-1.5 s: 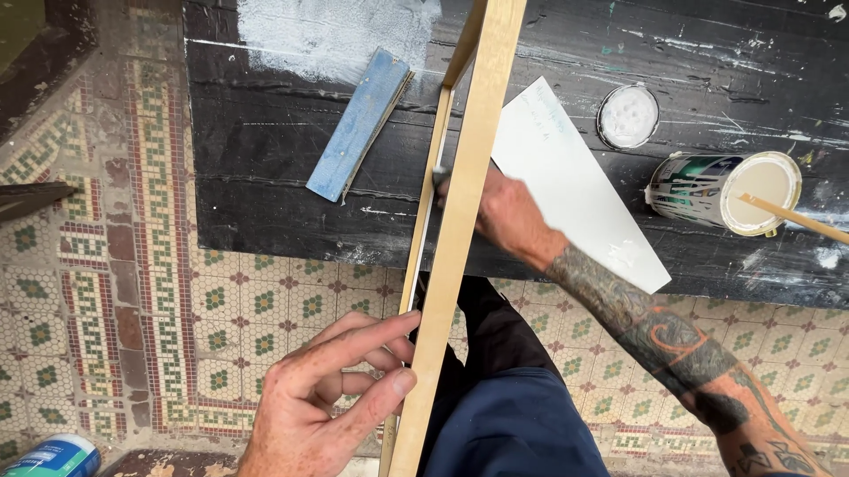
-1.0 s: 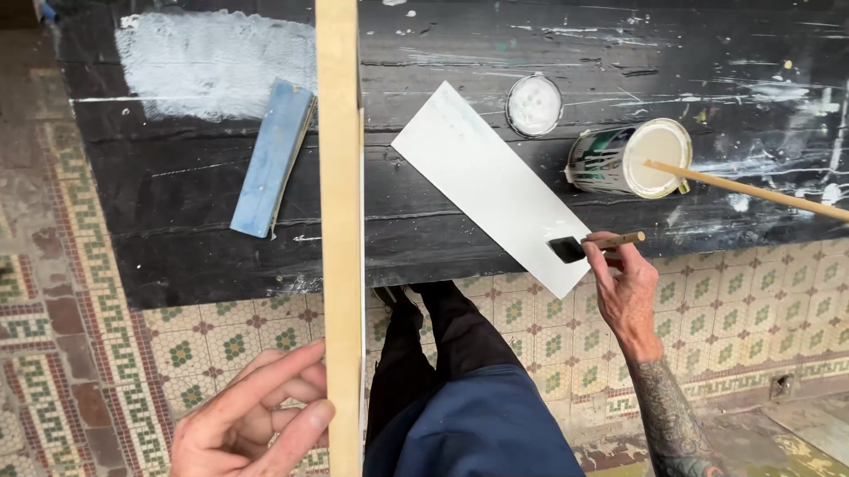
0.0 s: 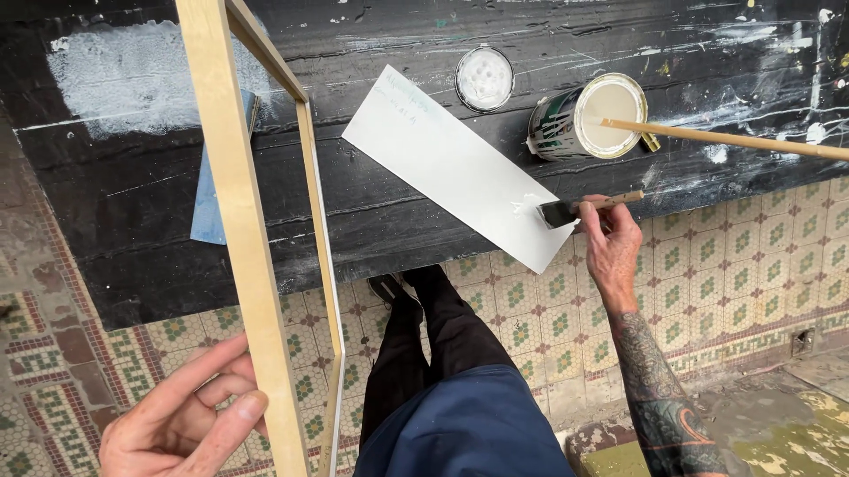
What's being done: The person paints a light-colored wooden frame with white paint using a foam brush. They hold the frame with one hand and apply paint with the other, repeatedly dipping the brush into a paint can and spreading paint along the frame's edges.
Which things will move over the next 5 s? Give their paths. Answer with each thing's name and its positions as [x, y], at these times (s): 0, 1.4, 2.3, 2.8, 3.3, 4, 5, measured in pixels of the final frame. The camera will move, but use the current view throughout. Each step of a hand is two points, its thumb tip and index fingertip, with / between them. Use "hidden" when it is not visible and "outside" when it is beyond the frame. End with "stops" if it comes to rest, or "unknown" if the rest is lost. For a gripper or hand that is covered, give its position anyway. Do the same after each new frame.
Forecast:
light wooden frame: [252, 245] [284, 209] [282, 210] [276, 211] [273, 215] [273, 217] [275, 222]
black foam brush with wooden handle: [586, 207] [298, 121] [303, 124] [306, 140] [301, 122] stops
left hand: [263, 401]/[240, 333] [276, 406]/[262, 352] stops
right hand: [586, 205]/[584, 200] [325, 139]/[340, 148] [315, 136]/[303, 126] [324, 150]/[305, 145] [328, 140]/[303, 133] [331, 133]/[343, 139] [321, 140]/[308, 129]

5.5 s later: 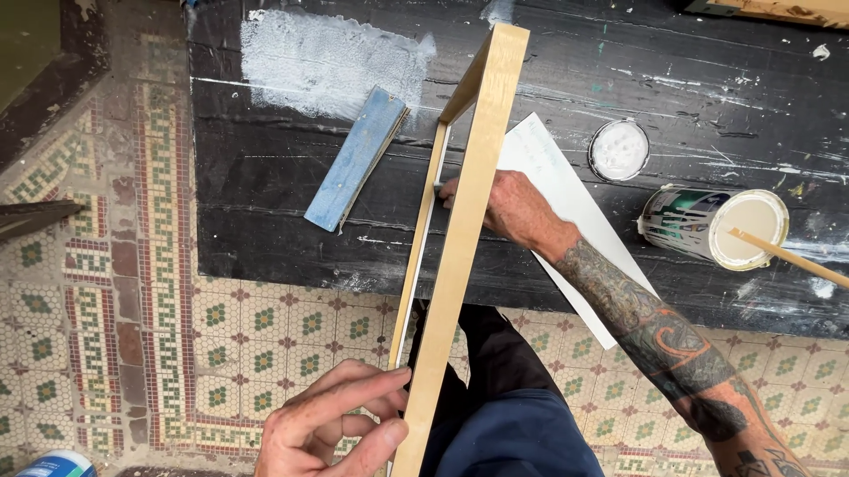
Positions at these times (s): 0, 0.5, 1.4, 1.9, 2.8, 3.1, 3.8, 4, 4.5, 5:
light wooden frame: [454, 258] [457, 258] [456, 259] [455, 257] [453, 258] [452, 260] [442, 276] [429, 304] [441, 429] [437, 426]
black foam brush with wooden handle: [442, 191] [443, 189] [455, 165] [454, 164] [448, 164] [452, 154] [523, 229] [551, 260] [466, 374] [460, 381]
left hand: [405, 429]/[408, 373] [407, 431]/[410, 373] [404, 433]/[410, 377] [404, 433]/[410, 377] [401, 430]/[407, 378] [400, 429]/[403, 373] [400, 430]/[406, 370] [397, 423]/[401, 363] [417, 438]/[414, 382] outside
right hand: [457, 210]/[445, 198] [452, 203]/[445, 191] [460, 161]/[468, 158] [463, 164]/[464, 153] [453, 192]/[450, 174] [459, 163]/[455, 150] [454, 217]/[447, 192] [545, 270]/[544, 257] [427, 415]/[446, 415] [420, 411]/[446, 419]

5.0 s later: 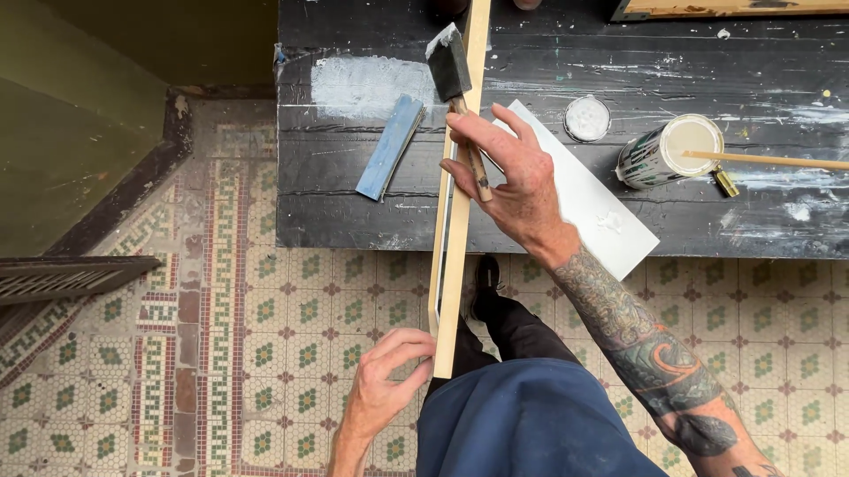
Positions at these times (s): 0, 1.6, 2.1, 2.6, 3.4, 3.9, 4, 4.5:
light wooden frame: [458, 199] hidden hidden [404, 431] outside outside outside outside
black foam brush with wooden handle: [460, 109] [649, 215] [675, 223] [654, 271] outside outside outside outside
right hand: [444, 161]/[454, 120] [651, 210]/[649, 210] [685, 214]/[669, 222] [657, 260]/[644, 269] outside outside outside outside

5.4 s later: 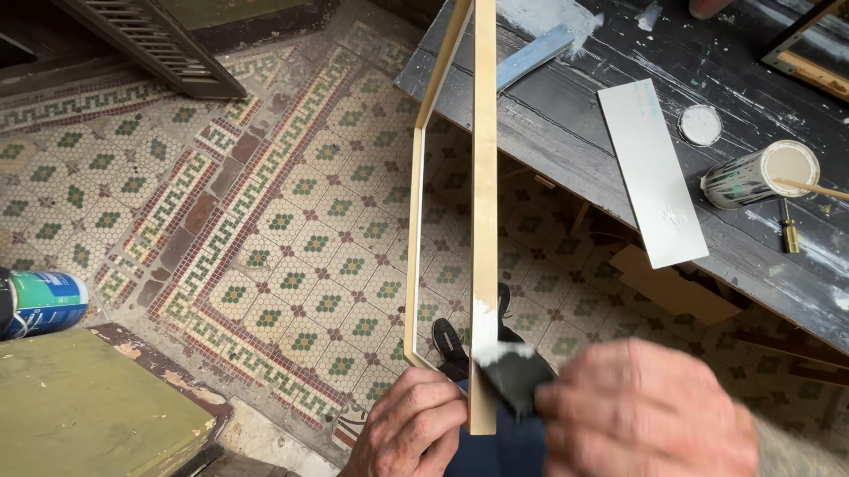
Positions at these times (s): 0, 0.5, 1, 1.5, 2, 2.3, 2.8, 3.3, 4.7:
light wooden frame: [472, 219] [474, 205] [481, 209] [470, 213] [461, 212] [467, 214] [481, 209] [480, 197] [460, 213]
black foam brush with wooden handle: [537, 388] [569, 389] [611, 389] [623, 314] [542, 461] [552, 430] [595, 313] [683, 296] [698, 466]
left hand: [465, 416]/[470, 408] [470, 410]/[471, 405] [478, 403]/[483, 402] [454, 405]/[475, 402] [449, 413]/[470, 402] [450, 409]/[473, 400] [461, 410]/[482, 405] [483, 401]/[502, 390] [482, 421]/[506, 405]

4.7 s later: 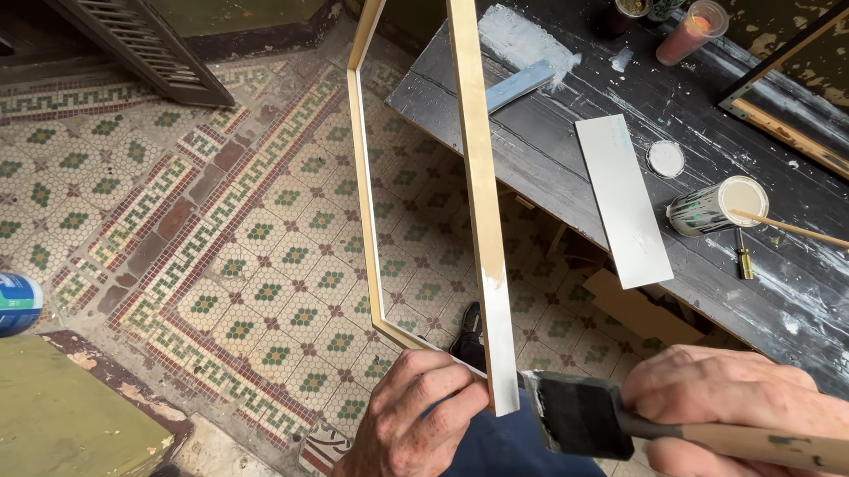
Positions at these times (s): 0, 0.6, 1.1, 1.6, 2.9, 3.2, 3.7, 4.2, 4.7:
light wooden frame: [454, 205] [455, 195] [459, 201] [450, 205] [453, 208] [456, 212] [453, 205] [453, 199] [464, 190]
black foam brush with wooden handle: [663, 431] [557, 455] [547, 431] [553, 448] [643, 358] [601, 291] [607, 393] [521, 358] [739, 127]
left hand: [468, 401]/[490, 387] [471, 384]/[486, 377] [468, 391]/[487, 381] [467, 397]/[481, 385] [466, 396]/[483, 385] [465, 399]/[486, 393] [460, 403]/[479, 395] [448, 410]/[472, 405] [465, 390]/[489, 387]
right hand: [624, 448]/[624, 410] outside/[588, 467] outside/[572, 448] outside/[577, 460] [608, 402]/[592, 378] [574, 323]/[568, 301] [552, 408]/[553, 419] [521, 418]/[521, 382] [767, 107]/[769, 113]

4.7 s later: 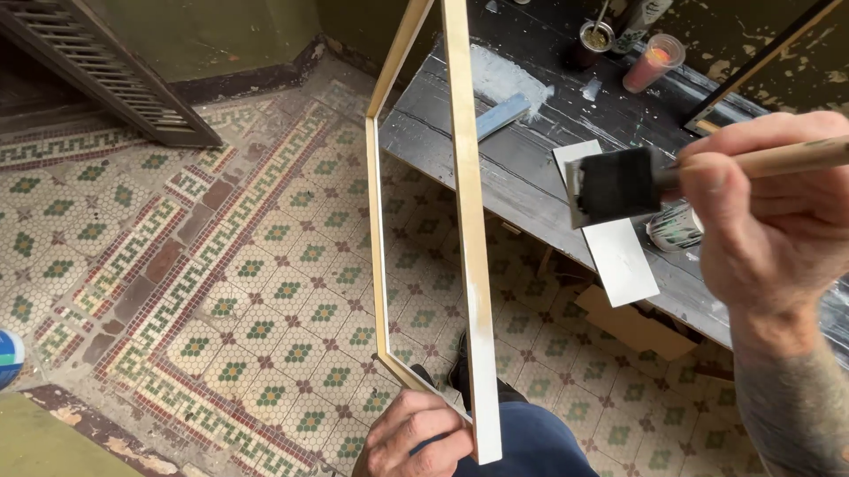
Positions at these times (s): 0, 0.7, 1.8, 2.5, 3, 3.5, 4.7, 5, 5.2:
light wooden frame: [451, 238] [567, 162] [559, 161] [582, 145] [576, 135] [576, 131] [579, 121] stops
black foam brush with wooden handle: [690, 176] [699, 268] [685, 277] [649, 168] [665, 137] [633, 116] [649, 120] [634, 113] [677, 125]
left hand: [465, 434]/[487, 429] [518, 294]/[524, 279] [519, 256]/[522, 245] [526, 240]/[532, 230] [529, 233]/[534, 224] [530, 230]/[533, 221] [533, 221]/[539, 213] stops
right hand: [710, 161]/[713, 163] [691, 265]/[684, 265] [692, 271]/[676, 272] [625, 164]/[633, 162] [643, 131]/[648, 132] [615, 122]/[618, 119] [624, 124]/[643, 113] [604, 128]/[633, 97] [642, 124]/[651, 127]

